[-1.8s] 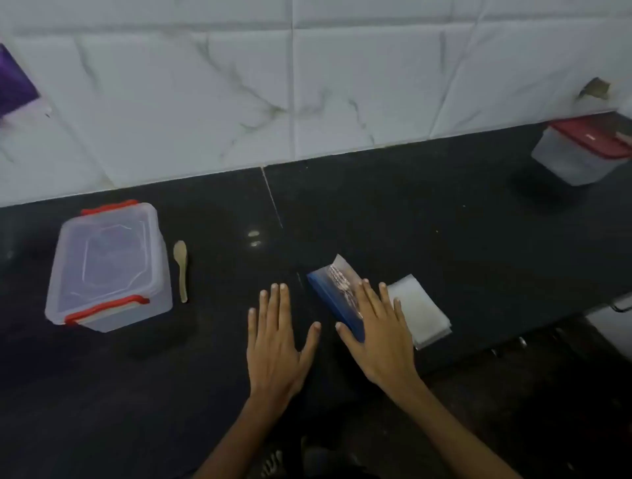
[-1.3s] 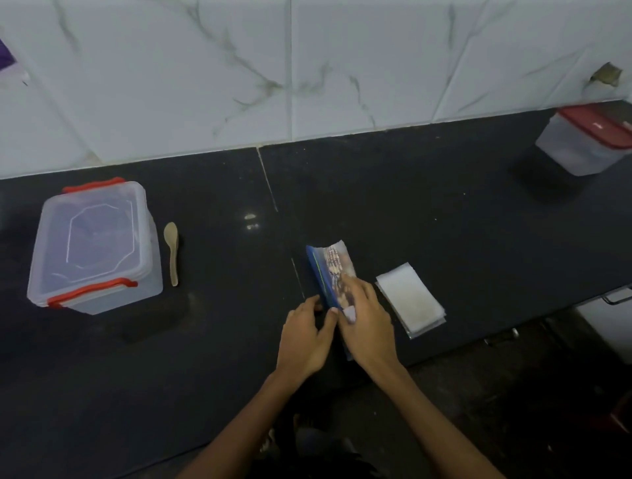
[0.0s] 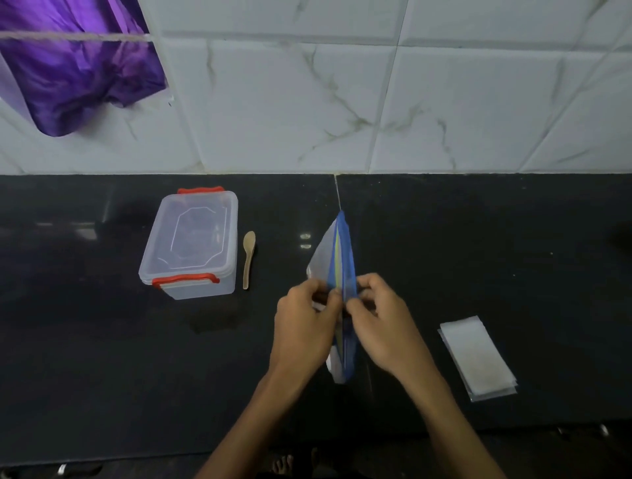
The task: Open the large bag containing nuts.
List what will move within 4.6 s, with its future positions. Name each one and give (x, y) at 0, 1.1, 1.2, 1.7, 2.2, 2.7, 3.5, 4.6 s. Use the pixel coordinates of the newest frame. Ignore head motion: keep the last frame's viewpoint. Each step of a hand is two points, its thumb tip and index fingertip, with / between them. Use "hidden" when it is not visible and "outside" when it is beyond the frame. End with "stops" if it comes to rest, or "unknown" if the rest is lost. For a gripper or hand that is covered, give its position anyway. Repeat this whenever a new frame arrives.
large blue-rimmed zip bag of nuts: (337, 291) (334, 290) (333, 291) (329, 290) (328, 289) (336, 294) (334, 297) (331, 307)
left hand: (340, 286)/(346, 294) (316, 218)/(315, 228) (325, 221)/(315, 225) (296, 251)/(282, 236) (329, 299)/(322, 275) (343, 322)/(334, 325) (343, 330)/(343, 336) (298, 296)/(307, 296)
right hand: (340, 289)/(339, 283) (333, 235)/(344, 225) (329, 246)/(341, 237) (362, 265)/(375, 224) (341, 304)/(340, 275) (343, 319)/(345, 325) (345, 333)/(337, 323) (370, 296)/(354, 297)

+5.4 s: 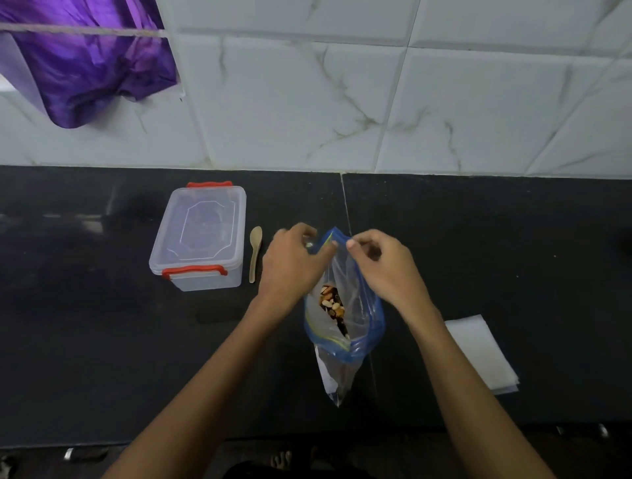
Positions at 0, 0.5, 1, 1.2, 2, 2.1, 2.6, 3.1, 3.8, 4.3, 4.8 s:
large blue-rimmed zip bag of nuts: (342, 313) (344, 306) (343, 305) (343, 304) (338, 294) (336, 298) (337, 296) (338, 306) (346, 308) (344, 314) (339, 306)
left hand: (332, 238)/(318, 232) (334, 244)/(336, 255) (312, 240)/(303, 248) (302, 244)/(306, 253) (303, 258)/(320, 261) (309, 261)/(322, 276) (314, 301)/(324, 296) (321, 329)/(343, 327) (319, 298)/(319, 305) (342, 250)/(319, 225) (333, 260)/(336, 273)
right hand: (348, 237)/(349, 239) (350, 222)/(347, 254) (368, 249)/(360, 264) (379, 252)/(369, 273) (377, 275)/(363, 261) (371, 278)/(360, 270) (370, 300)/(359, 295) (368, 303)/(374, 302) (379, 299)/(366, 298) (363, 252)/(371, 242) (359, 265)/(353, 264)

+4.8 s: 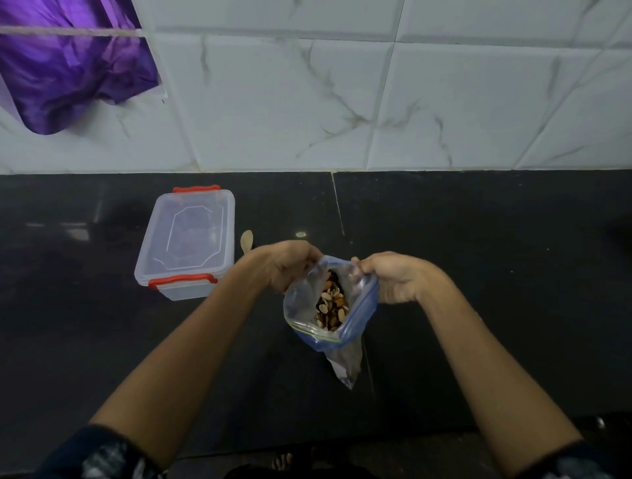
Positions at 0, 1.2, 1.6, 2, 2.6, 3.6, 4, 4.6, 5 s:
left hand: (326, 263)/(329, 277) (309, 299)/(307, 315) (296, 312)/(317, 315) (322, 341)/(328, 339) (316, 336)/(326, 322) (309, 289)/(308, 287) (331, 262)/(325, 276) (303, 260)/(314, 282) (324, 257)/(320, 257)
right hand: (352, 268)/(346, 268) (359, 309)/(361, 330) (362, 317)/(347, 314) (345, 340)/(336, 332) (342, 339)/(327, 324) (357, 269)/(355, 278) (342, 260)/(340, 265) (345, 249)/(341, 258) (335, 247)/(336, 261)

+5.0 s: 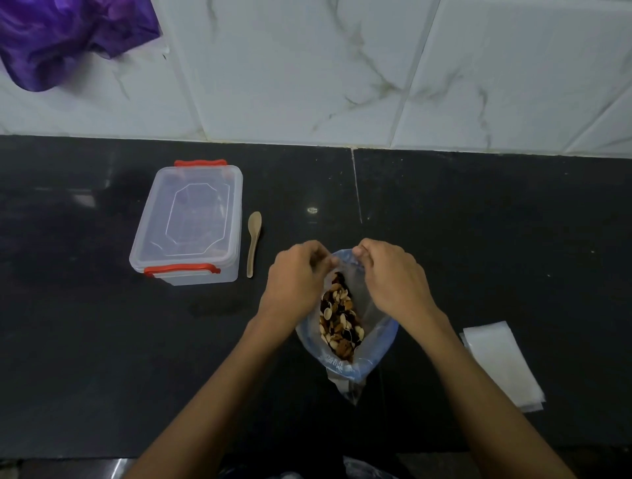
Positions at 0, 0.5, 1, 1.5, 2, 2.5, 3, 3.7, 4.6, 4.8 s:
large blue-rimmed zip bag of nuts: (345, 322) (341, 319) (337, 312) (334, 303) (336, 313) (339, 320) (340, 320) (345, 322) (351, 319) (352, 319)
left hand: (340, 255)/(335, 253) (315, 263)/(309, 293) (302, 285)/(310, 297) (303, 307)/(314, 302) (330, 342)/(332, 338) (323, 341)/(345, 342) (372, 374)/(354, 336) (321, 260)/(324, 279) (313, 298)/(329, 315) (332, 321)/(324, 346)
right hand: (354, 243)/(353, 258) (368, 279)/(369, 288) (377, 291)/(363, 289) (372, 303)/(361, 302) (354, 332)/(352, 337) (381, 317)/(353, 348) (373, 324)/(338, 330) (353, 264)/(356, 286) (380, 290)/(366, 310) (375, 312)/(384, 345)

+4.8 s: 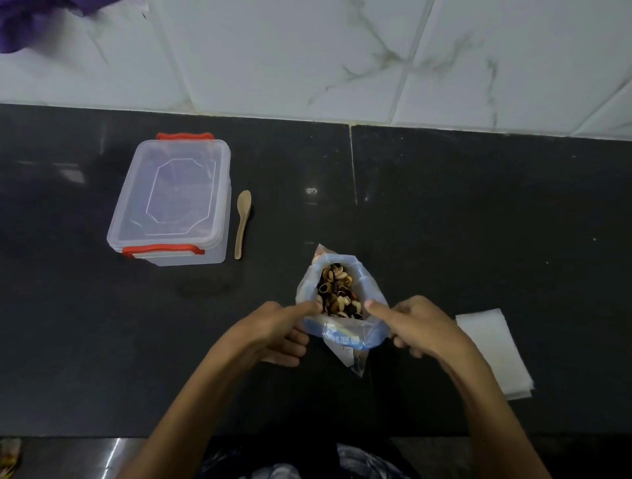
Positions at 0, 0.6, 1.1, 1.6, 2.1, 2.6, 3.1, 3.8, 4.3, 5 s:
large blue-rimmed zip bag of nuts: (341, 304) (328, 304) (329, 303) (337, 303) (336, 300) (341, 304) (343, 310) (343, 315) stops
left hand: (320, 306)/(311, 331) (327, 325)/(329, 343) (344, 331)/(354, 336) (346, 335)/(327, 331) (333, 341)/(339, 328) (336, 340)/(345, 337) (339, 315)/(309, 324) (329, 278)/(335, 297) (316, 273)/(320, 302) (327, 259)/(309, 274)
right hand: (365, 298)/(373, 331) (357, 316)/(359, 356) (356, 317)/(344, 353) (357, 336)/(335, 334) (349, 337)/(338, 345) (357, 340)/(341, 339) (361, 299)/(356, 310) (364, 275)/(357, 283) (370, 274)/(364, 269) (364, 262)/(370, 264)

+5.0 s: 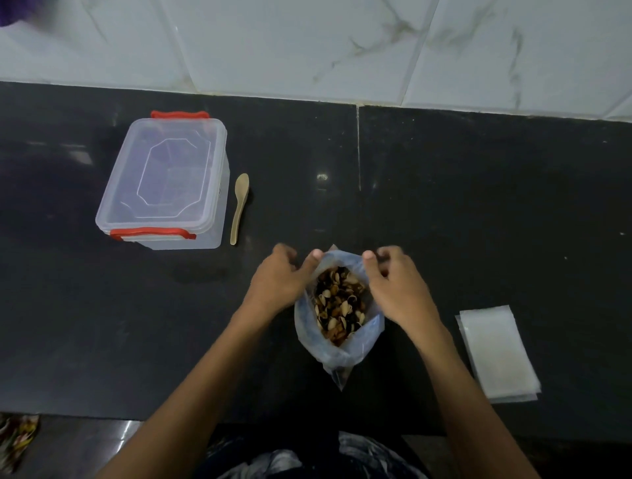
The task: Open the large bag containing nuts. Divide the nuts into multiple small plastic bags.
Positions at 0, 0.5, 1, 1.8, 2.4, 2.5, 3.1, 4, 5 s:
large blue-rimmed zip bag of nuts: (339, 310) (338, 308) (339, 306) (352, 311) (438, 335) (436, 335) (442, 335) stops
small wooden spoon: (239, 206) (239, 206) (239, 206) (239, 206) (239, 206) (239, 206) (239, 206) (283, 222) (454, 338)
left hand: (324, 248)/(306, 263) (314, 284)/(309, 314) (311, 309)/(308, 338) (331, 300)/(334, 291) (419, 326)/(418, 314) (418, 325)/(412, 312) (281, 259)/(265, 227) (221, 244)/(209, 205) (344, 286)/(339, 247)
right hand: (363, 252)/(370, 254) (371, 289)/(370, 313) (365, 312)/(366, 333) (383, 308)/(377, 299) (487, 332)/(469, 320) (487, 329)/(480, 312) (370, 250)/(370, 231) (285, 231)/(285, 236) (479, 342)/(473, 353)

